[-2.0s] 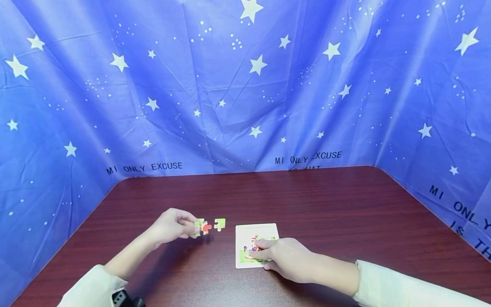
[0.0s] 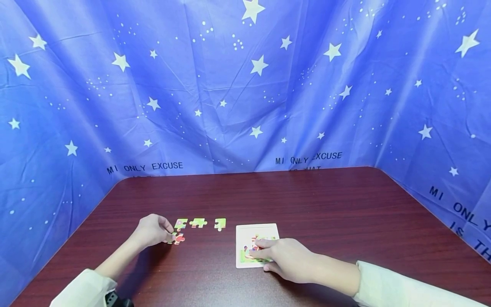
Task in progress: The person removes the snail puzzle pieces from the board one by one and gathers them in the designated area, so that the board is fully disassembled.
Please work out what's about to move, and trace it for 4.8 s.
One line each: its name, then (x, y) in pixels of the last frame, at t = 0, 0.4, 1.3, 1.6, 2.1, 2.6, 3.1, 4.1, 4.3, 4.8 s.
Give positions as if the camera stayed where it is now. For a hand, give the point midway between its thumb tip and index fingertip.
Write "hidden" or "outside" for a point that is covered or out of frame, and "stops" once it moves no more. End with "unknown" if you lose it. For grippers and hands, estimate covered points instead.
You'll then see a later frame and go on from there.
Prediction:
multicolored puzzle center piece: (255, 244) (255, 244) (255, 244) (255, 244) (256, 245) (257, 244) (257, 243) (240, 234) (231, 236) (214, 242)
left hand: (172, 239) (175, 236) (252, 245) (253, 251) (252, 250) (253, 250) (258, 243) (240, 232) (232, 234) (214, 239)
right hand: (261, 264) (260, 264) (259, 266) (259, 267) (269, 269) stops

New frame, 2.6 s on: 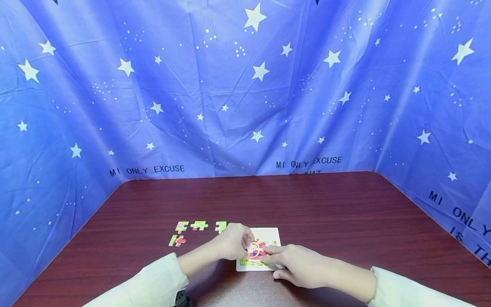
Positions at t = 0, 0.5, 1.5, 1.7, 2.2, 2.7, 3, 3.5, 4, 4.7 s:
multicolored puzzle center piece: (257, 246) (257, 245) (240, 236) (231, 238) (214, 244) (196, 243) (196, 241) (195, 242) (195, 240) hidden
left hand: (253, 252) (258, 246) (241, 234) (233, 236) (215, 241) (196, 241) (195, 241) (194, 241) (195, 239) (229, 235)

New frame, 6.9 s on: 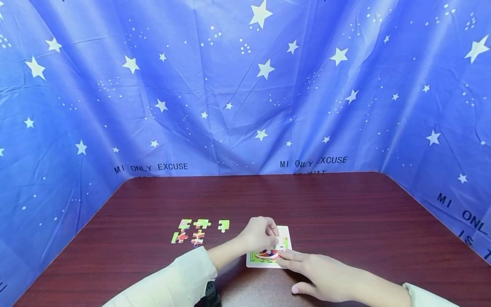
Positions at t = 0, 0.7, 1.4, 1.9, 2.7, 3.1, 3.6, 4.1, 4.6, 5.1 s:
pink and green puzzle edge piece: (281, 243) (260, 238) (228, 243) (225, 243) (224, 240) (223, 240) (221, 239) stops
left hand: (280, 241) (258, 237) (227, 241) (224, 242) (223, 240) (221, 240) (239, 238) (263, 256) stops

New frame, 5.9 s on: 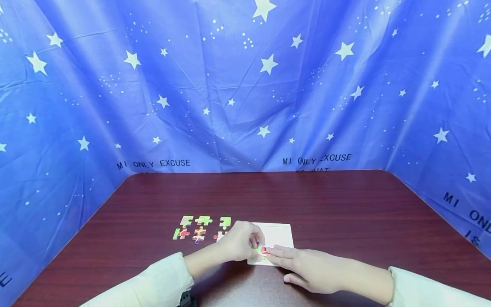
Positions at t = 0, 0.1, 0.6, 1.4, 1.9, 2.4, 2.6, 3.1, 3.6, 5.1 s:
green puzzle corner piece: (259, 251) (258, 251) (258, 250) (260, 251) (244, 248) (225, 244) (220, 244) (200, 246) (179, 253) (173, 253)
left hand: (264, 254) (264, 254) (262, 253) (262, 248) (246, 247) (224, 243) (219, 242) (200, 246) (180, 252) (173, 252)

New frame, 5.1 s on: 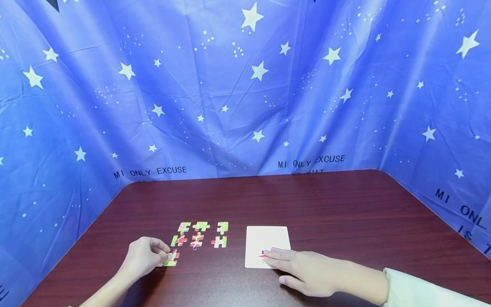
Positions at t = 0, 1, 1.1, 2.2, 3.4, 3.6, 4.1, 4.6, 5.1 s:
striped snail-shell puzzle piece: (265, 256) (265, 256) (265, 256) (266, 256) (269, 257) (269, 257) (251, 251) (220, 254) (199, 256)
left hand: (171, 258) (236, 249) (245, 251) (262, 263) (270, 257) (270, 256) (251, 249) (220, 252) (200, 253)
right hand: (274, 271) (274, 270) (274, 270) (282, 272) (286, 272) (286, 273) unknown

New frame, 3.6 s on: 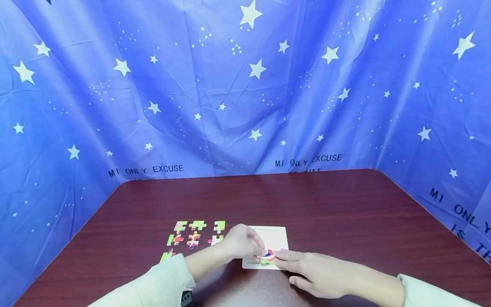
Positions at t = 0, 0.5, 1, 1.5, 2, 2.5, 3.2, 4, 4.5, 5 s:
striped snail-shell puzzle piece: (267, 257) (249, 250) (218, 254) (196, 256) (191, 256) stops
left hand: (268, 255) (248, 248) (217, 252) (197, 253) (192, 255) (189, 258) (189, 258) (236, 252) (254, 264) (251, 265)

